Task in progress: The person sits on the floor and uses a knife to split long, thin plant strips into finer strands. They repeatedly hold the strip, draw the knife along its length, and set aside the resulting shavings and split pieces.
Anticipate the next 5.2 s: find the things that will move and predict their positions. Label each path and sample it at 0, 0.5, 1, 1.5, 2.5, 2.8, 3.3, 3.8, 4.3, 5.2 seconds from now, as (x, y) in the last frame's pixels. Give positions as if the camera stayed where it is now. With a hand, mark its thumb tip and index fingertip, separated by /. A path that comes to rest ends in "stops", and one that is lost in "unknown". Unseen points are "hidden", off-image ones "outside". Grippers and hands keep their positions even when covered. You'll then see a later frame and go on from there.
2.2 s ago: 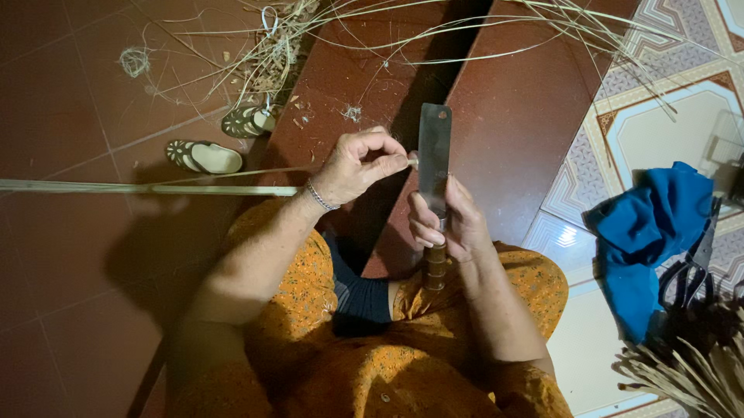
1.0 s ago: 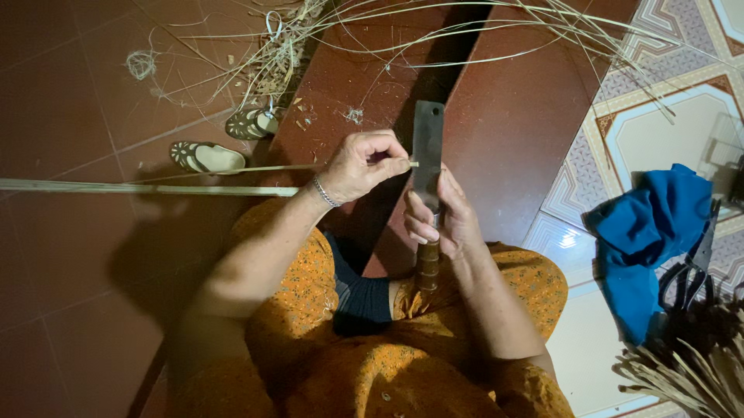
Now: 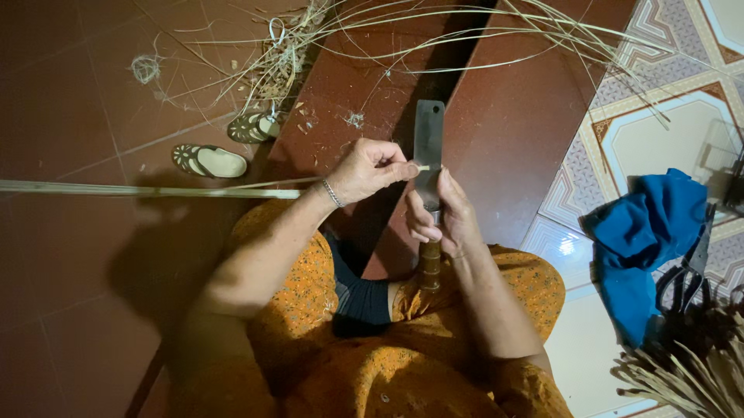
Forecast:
knife with wooden handle: (428, 186) (454, 179) (425, 183) (452, 179) (439, 184) (437, 182) (424, 185) (458, 180) (426, 184) (466, 172)
thin bamboo strip: (360, 174) (370, 170) (377, 172) (392, 166) (406, 165) (407, 165) (414, 165) (418, 160) (421, 163) (429, 151)
left hand: (415, 171)/(403, 178) (399, 166)/(393, 176) (409, 168)/(402, 176) (402, 167)/(390, 178) (391, 169)/(388, 171) (395, 169)/(394, 172) (403, 170)/(398, 175) (391, 165)/(391, 169) (401, 167)/(400, 172) (388, 159)/(375, 169)
right hand: (449, 167)/(418, 169) (481, 167)/(417, 167) (445, 170)/(408, 173) (477, 164)/(420, 158) (460, 168)/(418, 161) (459, 166)/(412, 160) (444, 168)/(402, 165) (486, 160)/(430, 155) (449, 170)/(419, 167) (492, 153)/(445, 142)

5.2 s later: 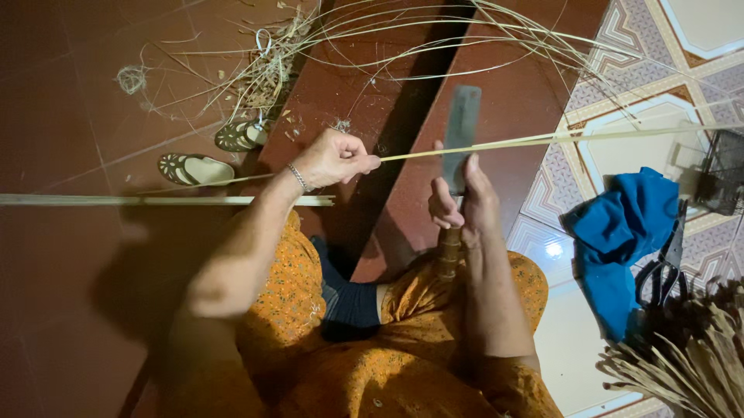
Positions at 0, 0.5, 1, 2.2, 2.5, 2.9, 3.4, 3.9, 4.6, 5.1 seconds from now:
knife with wooden handle: (455, 174) (408, 187) (450, 173) (409, 186) (451, 175) (411, 185) (437, 177) (436, 176) (421, 180) (455, 171)
left hand: (378, 163)/(366, 172) (398, 166)/(385, 179) (379, 164)/(373, 171) (396, 167)/(391, 174) (376, 163)/(370, 167) (394, 165)/(384, 174) (381, 163)/(375, 166) (378, 158)/(373, 163) (392, 156)/(385, 161) (377, 152)/(368, 158)
right hand: (479, 154)/(433, 145) (423, 167)/(390, 165) (473, 151)/(426, 145) (425, 164)/(395, 170) (476, 151)/(429, 146) (427, 165)/(391, 167) (461, 155)/(414, 157) (457, 149)/(418, 153) (440, 159)/(400, 156) (477, 145)/(436, 138)

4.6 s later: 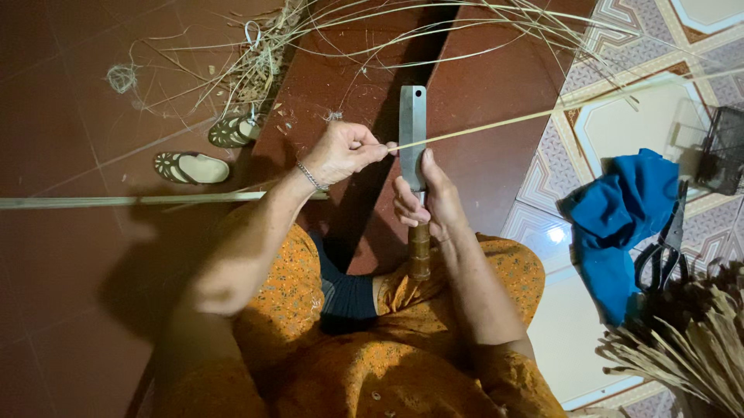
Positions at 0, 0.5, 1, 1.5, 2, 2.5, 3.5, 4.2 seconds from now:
knife with wooden handle: (414, 174) (448, 164) (402, 178) (430, 168) (408, 173) (396, 174) (460, 157) (496, 145)
thin bamboo strip: (424, 140) (413, 138) (418, 145) (408, 140) (408, 140) (401, 137) (377, 142) (409, 145)
left hand: (384, 151)/(378, 156) (370, 148)/(362, 154) (389, 151)/(378, 159) (369, 147)/(359, 155) (382, 148)/(372, 151) (381, 138)/(380, 139) (294, 162)/(296, 156) (160, 133)/(147, 104)
right hand: (433, 152)/(393, 151) (470, 136)/(428, 131) (416, 152)/(391, 161) (446, 141)/(403, 139) (418, 150)/(391, 152) (401, 152)/(384, 160) (480, 126)/(448, 122) (517, 121)/(485, 107)

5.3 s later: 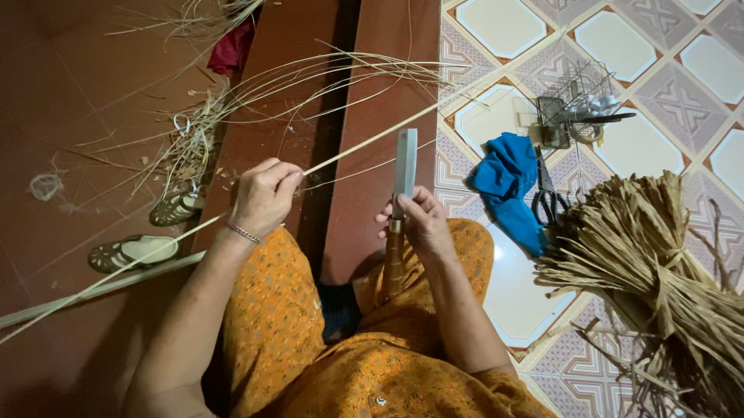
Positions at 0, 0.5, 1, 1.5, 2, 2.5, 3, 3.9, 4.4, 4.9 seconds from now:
knife with wooden handle: (401, 203) (393, 213) (436, 174) (464, 157) (421, 168) (437, 165) (453, 159) (465, 163) (444, 171) (453, 164)
thin bamboo strip: (305, 173) (358, 187) (386, 156) (372, 147) (378, 156) (366, 155) (343, 154) (301, 170) stops
left hand: (298, 172)/(299, 170) (330, 195)/(328, 194) (366, 160)/(364, 163) (308, 157)/(307, 159) (366, 163)/(369, 161) (373, 160)/(375, 161) (350, 162)/(351, 162) (376, 158)/(375, 161) (373, 157)/(371, 159) (381, 168)/(379, 170)
right hand: (404, 197)/(401, 200) (390, 204)/(386, 180) (435, 166)/(436, 153) (464, 146)/(465, 137) (419, 159)/(420, 152) (436, 152)/(438, 147) (456, 149)/(459, 142) (469, 147)/(466, 143) (450, 146)/(427, 149) (432, 156)/(431, 159)

